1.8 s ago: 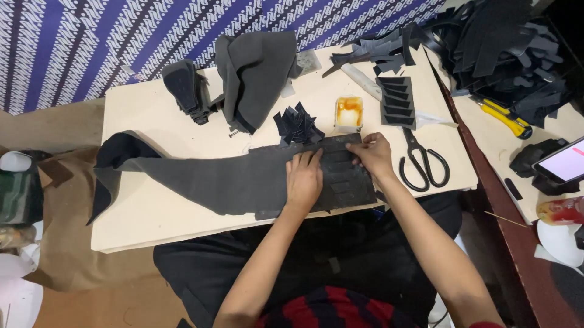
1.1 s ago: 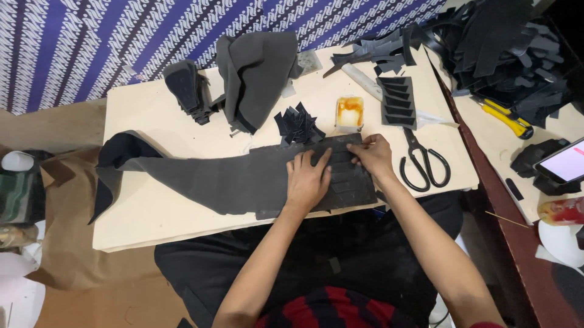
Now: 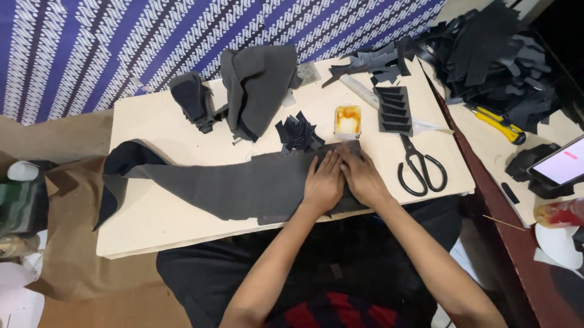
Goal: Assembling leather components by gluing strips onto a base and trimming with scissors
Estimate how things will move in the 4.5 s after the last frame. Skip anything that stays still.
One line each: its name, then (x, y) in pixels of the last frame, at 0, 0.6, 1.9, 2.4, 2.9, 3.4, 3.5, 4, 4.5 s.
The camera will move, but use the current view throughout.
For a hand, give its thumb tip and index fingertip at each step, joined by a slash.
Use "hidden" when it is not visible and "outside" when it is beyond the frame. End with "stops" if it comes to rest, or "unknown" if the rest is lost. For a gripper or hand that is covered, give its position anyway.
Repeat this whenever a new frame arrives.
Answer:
left hand: (341, 174)/(342, 155) (315, 154)/(315, 149) (302, 180)/(309, 172) (303, 186)/(305, 180) (305, 189)/(306, 185) (297, 184)/(302, 180) (298, 180)/(300, 174) (302, 179)/(304, 173) (299, 173)/(297, 168)
right hand: (339, 162)/(339, 151) (345, 156)/(350, 131) (346, 141)/(355, 136) (332, 162)/(338, 162) (318, 183)/(312, 175) (317, 200)/(310, 194) (318, 205)/(308, 196) (318, 210)/(311, 205) (340, 205)/(336, 193)

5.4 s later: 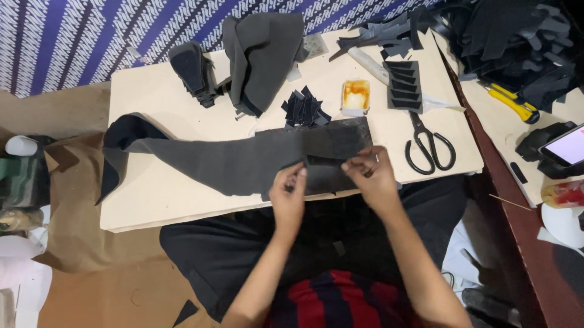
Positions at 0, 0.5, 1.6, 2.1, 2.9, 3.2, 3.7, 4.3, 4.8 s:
small black leather strip: (325, 161) (321, 175) (322, 184) (323, 184) (325, 184) hidden hidden hidden (321, 184)
left hand: (303, 172)/(301, 166) (307, 179)/(304, 177) (308, 187)/(306, 190) (309, 188)/(306, 191) (309, 188)/(310, 176) (324, 202)/(329, 184) (326, 210)/(325, 186) (322, 204)/(316, 187) (310, 115)/(305, 115)
right hand: (344, 167)/(360, 155) (337, 175)/(350, 165) (338, 184)/(351, 176) (341, 184)/(353, 175) (336, 187)/(352, 170) (332, 200)/(324, 179) (332, 207)/(322, 181) (331, 183)/(332, 153) (337, 107)/(351, 99)

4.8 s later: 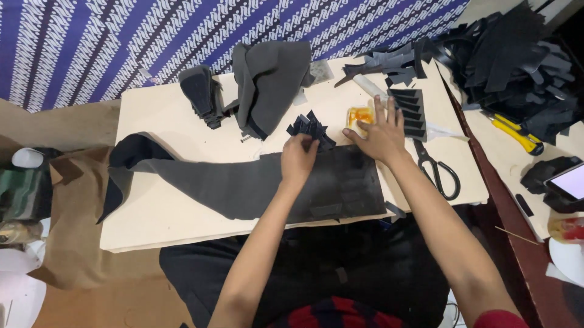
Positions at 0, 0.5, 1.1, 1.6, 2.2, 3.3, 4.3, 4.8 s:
small black leather strip: hidden (304, 135) (318, 180) (319, 183) (318, 181) (327, 190) (325, 197) (324, 198)
left hand: (316, 141)/(311, 140) (306, 135)/(306, 135) (315, 185)/(308, 190) (315, 193)/(315, 184) (311, 178)/(311, 170) (314, 182)/(311, 176) (313, 197)/(307, 195) (309, 198)/(307, 197)
right hand: (343, 133)/(356, 126) (356, 131)/(365, 136) (349, 149)/(360, 153) (326, 181)/(324, 176) (330, 198)/(323, 193) (336, 202)/(336, 191) (340, 195)/(350, 180) (339, 197)/(348, 182)

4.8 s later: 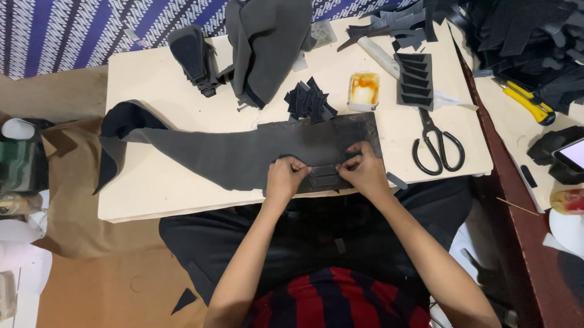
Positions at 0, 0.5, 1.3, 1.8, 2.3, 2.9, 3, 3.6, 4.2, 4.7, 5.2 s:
small black leather strip: hidden hidden hidden hidden hidden hidden hidden (302, 112) (304, 151) (311, 160) (307, 153)
left hand: (309, 171)/(306, 170) (311, 172)/(305, 171) (331, 195)/(329, 171) (335, 204)/(318, 175) (342, 203)/(325, 169) (328, 146)/(322, 143) (320, 122)/(313, 117) (310, 118)/(303, 114) (301, 148)/(298, 153) (311, 162)/(305, 158) (301, 155)/(296, 150)
right hand: (339, 169)/(349, 154) (340, 170)/(350, 153) (334, 192)/(328, 167) (326, 194)/(325, 165) (343, 162)/(346, 134) (344, 96)/(356, 97) (344, 95)/(357, 101) (361, 102)/(370, 106) (317, 149)/(329, 111) (310, 146)/(310, 99) (319, 148)/(312, 142)

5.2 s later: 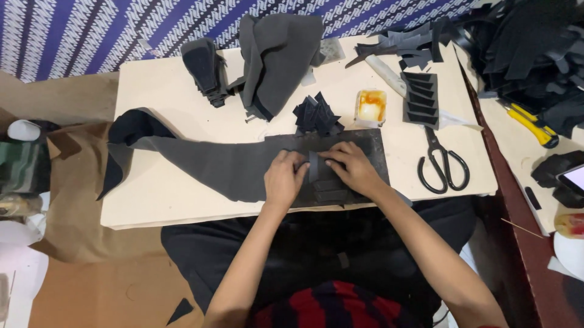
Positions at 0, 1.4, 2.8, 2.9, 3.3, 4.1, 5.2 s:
small black leather strip: (314, 166) (313, 168) (329, 171) (328, 172) (326, 174) hidden (330, 174)
left hand: (308, 167)/(303, 162) (309, 159)/(307, 156) (317, 168)/(312, 167) (316, 169)/(312, 169) (315, 174)/(311, 172) (332, 198)/(335, 175) (316, 160)/(310, 146)
right hand: (326, 161)/(320, 155) (325, 190)/(316, 185) (344, 174)/(354, 162) (344, 174)/(354, 164) (344, 175)/(353, 164) (333, 192)/(331, 168) (346, 158)/(358, 127)

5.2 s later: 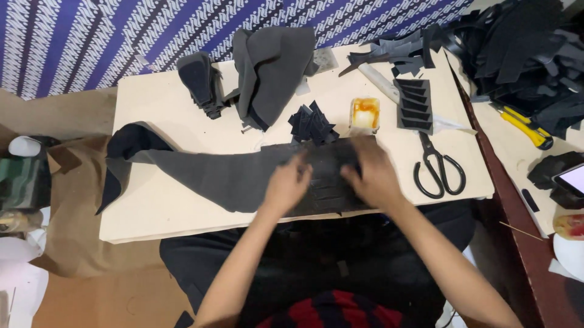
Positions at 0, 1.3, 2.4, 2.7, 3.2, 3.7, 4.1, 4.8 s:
small black leather strip: hidden (303, 191) (302, 198) (301, 197) (300, 198) (299, 196) (301, 198) (313, 176)
left hand: (311, 170)/(306, 156) (299, 191)/(299, 191) (296, 202)/(291, 197) (295, 215)/(292, 205) (294, 212)/(293, 208) (292, 212)/(293, 209) (289, 210)/(295, 209) (294, 173)/(294, 167)
right hand: (340, 167)/(351, 137) (358, 129)/(372, 135) (311, 194)/(306, 189) (312, 209)/(304, 205) (311, 219)/(303, 211) (310, 217)/(301, 201) (317, 209)/(312, 202) (328, 174)/(339, 157)

